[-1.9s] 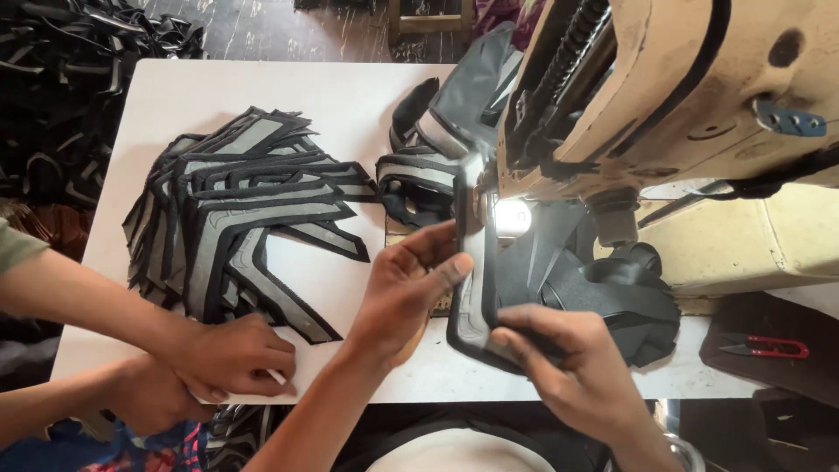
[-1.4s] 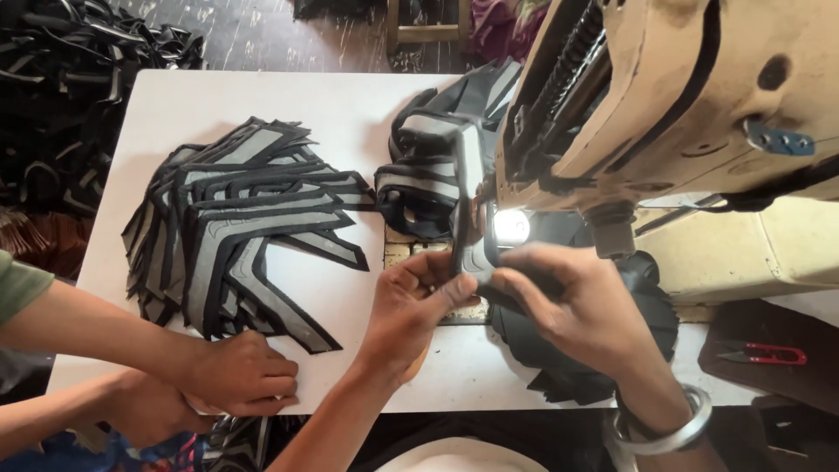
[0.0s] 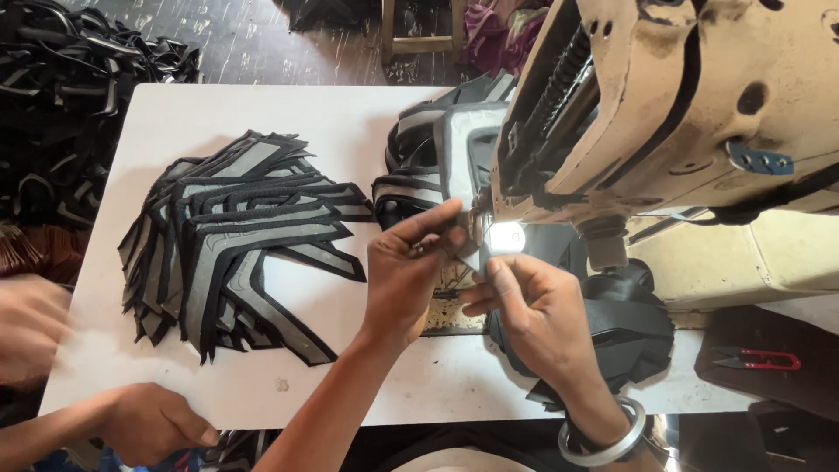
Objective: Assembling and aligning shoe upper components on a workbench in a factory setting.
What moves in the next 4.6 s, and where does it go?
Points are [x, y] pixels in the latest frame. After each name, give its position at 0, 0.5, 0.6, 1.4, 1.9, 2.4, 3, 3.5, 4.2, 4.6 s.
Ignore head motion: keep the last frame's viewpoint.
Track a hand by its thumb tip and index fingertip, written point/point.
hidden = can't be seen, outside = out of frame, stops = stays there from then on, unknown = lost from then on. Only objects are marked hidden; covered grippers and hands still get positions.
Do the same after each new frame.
grey and black V-shaped strip: [460, 164] [458, 145] stops
grey and black V-shaped strip: hidden hidden hidden [306, 259] [455, 298] [485, 350] [472, 366] [472, 386] [464, 315] [471, 266]
black curved leather piece: hidden [544, 314] [542, 318] [626, 399] [484, 322] [507, 363] [490, 365] [491, 379] [482, 319] [487, 273]
left hand: [460, 241]/[456, 205] [308, 220]/[305, 197] [254, 250]/[239, 219] [292, 252]/[309, 245] [455, 327]/[465, 323] [421, 319]/[429, 282] [470, 333]/[474, 305] [483, 315]/[481, 272] [473, 277]/[463, 219] [465, 307]/[468, 279]
right hand: [491, 271]/[473, 278] [530, 360]/[550, 334] [539, 354]/[548, 338] [633, 361]/[612, 319] [492, 330]/[480, 336] [521, 385]/[517, 376] [498, 437]/[486, 416] outside/[482, 462] [487, 379]/[481, 353] [499, 320]/[482, 299]

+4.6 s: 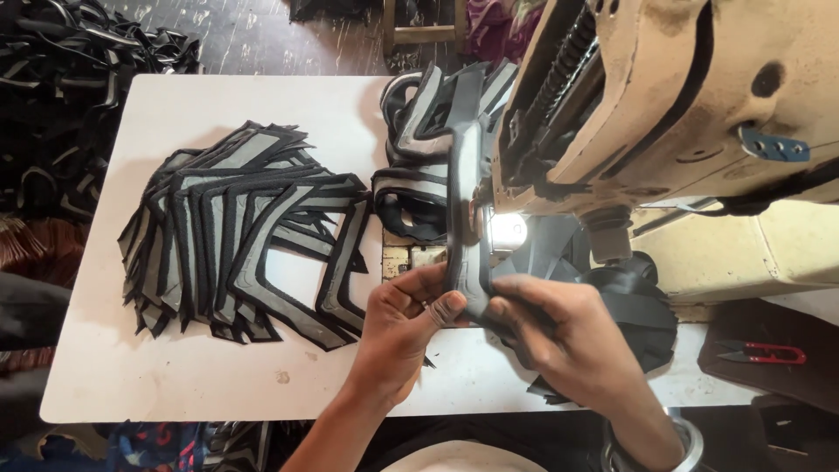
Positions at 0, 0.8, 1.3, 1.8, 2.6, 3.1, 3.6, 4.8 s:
grey and black V-shaped strip: [469, 262] [469, 255] [467, 197] [451, 161] stops
grey and black V-shaped strip: [332, 291] [332, 291] [332, 291] [332, 291] [391, 312] [451, 328] [467, 333] [466, 335]
black curved leather piece: [486, 269] [485, 268] [483, 248] hidden hidden hidden hidden hidden
black curved leather piece: hidden hidden hidden hidden [529, 305] [478, 329] [488, 345] [484, 334]
left hand: [463, 304]/[467, 275] [467, 292]/[459, 238] [461, 281]/[459, 233] [460, 196]/[448, 171] [379, 295]/[393, 291] [455, 324]/[464, 314] [468, 353]/[474, 336] [469, 245]/[470, 210]
right hand: [498, 317]/[480, 296] [482, 318]/[484, 303] [471, 313]/[468, 304] [480, 261]/[475, 273] [546, 333]/[545, 283] [490, 336]/[478, 330] [494, 383]/[491, 383] [478, 404]/[466, 395]

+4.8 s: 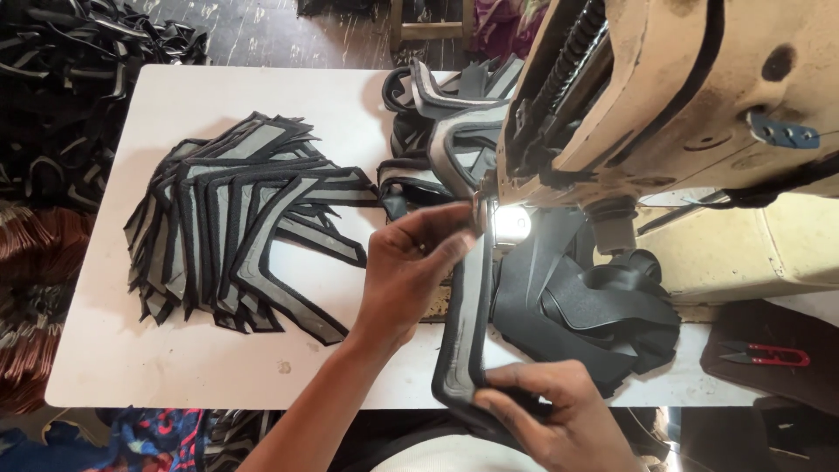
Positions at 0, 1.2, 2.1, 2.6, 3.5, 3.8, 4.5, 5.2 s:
grey and black V-shaped strip: [465, 334] [472, 243] [461, 209] [452, 167] [466, 172] stops
grey and black V-shaped strip: [249, 267] [249, 267] [249, 267] [249, 267] [247, 281] [286, 304] [297, 311] [466, 326]
black curved leather piece: [484, 334] [491, 252] [485, 250] hidden hidden hidden hidden hidden
black curved leather piece: hidden hidden hidden hidden [547, 317] [551, 322] [649, 405] [489, 339]
left hand: [470, 245]/[472, 210] [461, 238]/[442, 180] [461, 261]/[460, 231] [466, 189]/[454, 162] [280, 293]/[243, 257] [320, 326]/[273, 259] [329, 329]/[319, 337] [476, 328]/[495, 315]
right hand: [476, 403]/[464, 394] [492, 280]/[481, 272] [486, 290]/[463, 294] [492, 274]/[484, 288] [564, 346]/[559, 335] [550, 352]/[553, 324] [641, 370]/[606, 305] [488, 375]/[489, 388]

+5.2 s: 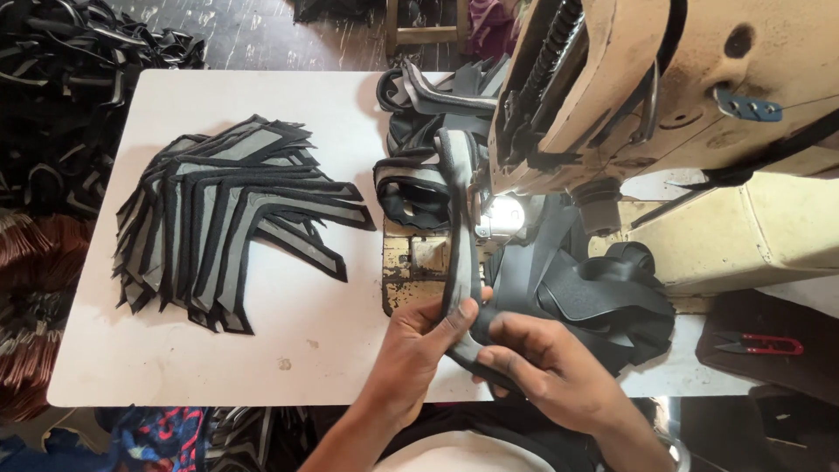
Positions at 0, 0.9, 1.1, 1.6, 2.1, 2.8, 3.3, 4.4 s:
grey and black V-shaped strip: [461, 304] [465, 342] [470, 351] [464, 335] [467, 278] [467, 226] [464, 226] [457, 153]
black curved leather piece: [485, 321] [482, 337] [486, 349] [483, 334] [484, 279] [485, 235] [480, 252] hidden
left hand: [472, 309]/[491, 299] [463, 303]/[463, 267] [470, 297]/[467, 261] [469, 248]/[473, 221] [464, 269]/[467, 235] [459, 223]/[444, 178] [450, 285]/[455, 259] [248, 169]/[200, 153]
right hand: [485, 357]/[486, 369] [486, 395]/[479, 388] [486, 418]/[478, 409] [483, 407]/[473, 401] [486, 331]/[476, 312] [480, 261]/[474, 254] [467, 318]/[456, 311] [526, 341]/[550, 321]

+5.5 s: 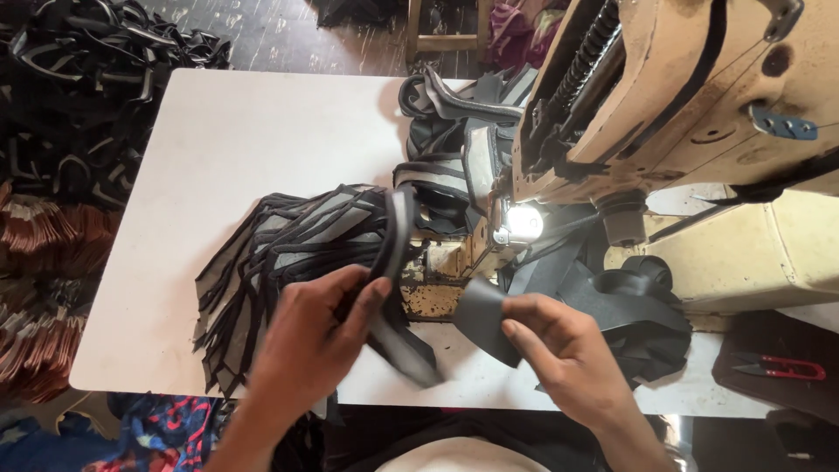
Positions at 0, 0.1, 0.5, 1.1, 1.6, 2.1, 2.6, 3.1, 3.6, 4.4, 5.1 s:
grey and black V-shaped strip: [381, 295] [427, 303] [479, 317] [474, 364] [472, 344] [479, 276] [492, 225] [485, 253] [485, 208] [474, 165] [474, 165]
black curved leather piece: [488, 319] [477, 307] [497, 337] [494, 358] [490, 342] [495, 283] [507, 237] [500, 262] [499, 246] hidden hidden
left hand: [385, 292]/[386, 308] [427, 302]/[441, 306] [480, 312]/[491, 310] [485, 307]/[477, 250] [492, 258]/[492, 222] [474, 278]/[484, 250] [489, 265]/[489, 242] [478, 277]/[477, 226] [476, 265]/[478, 221] [391, 274]/[388, 251] [346, 243]/[346, 255]
right hand: [508, 334]/[493, 313] [499, 332]/[482, 306] [503, 373]/[496, 377] [480, 470]/[498, 462] [481, 416]/[484, 405] [498, 335]/[492, 315] [517, 266]/[511, 258] [485, 308]/[487, 303] [494, 290]/[482, 283] [531, 350]/[561, 333] [559, 338]/[566, 324]

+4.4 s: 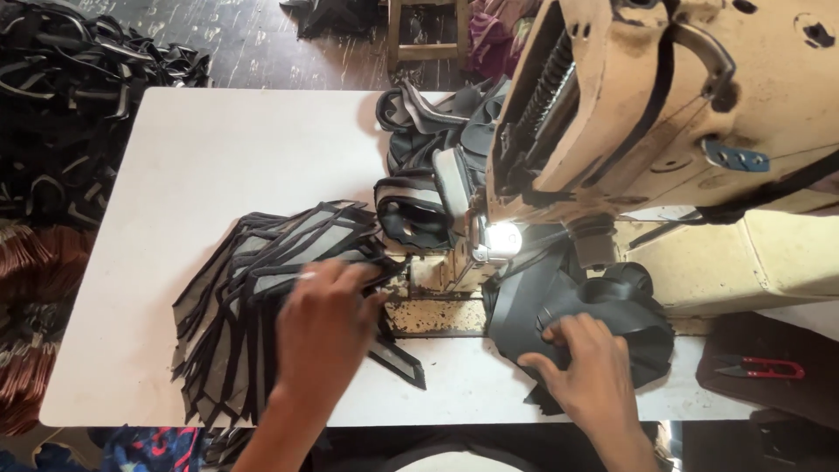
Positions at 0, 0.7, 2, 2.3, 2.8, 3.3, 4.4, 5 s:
grey and black V-shaped strip: hidden [325, 299] [382, 339] [374, 338] [460, 332] [454, 372] [458, 351] [472, 276]
black curved leather piece: [540, 321] [540, 321] [542, 333] [609, 331] [480, 343] [470, 381] [479, 348] [487, 284]
left hand: [374, 295]/[370, 272] [324, 270]/[325, 281] [378, 322]/[395, 331] [359, 317]/[386, 326] [452, 346]/[468, 357] [453, 357]/[458, 330] [460, 261]/[453, 214] [461, 314]/[468, 289]
right hand: [518, 365]/[548, 346] [545, 353]/[552, 338] [538, 359]/[540, 351] [604, 396]/[596, 346] [480, 379]/[466, 362] [473, 430]/[481, 439] [477, 425]/[469, 412] [493, 336]/[480, 313]

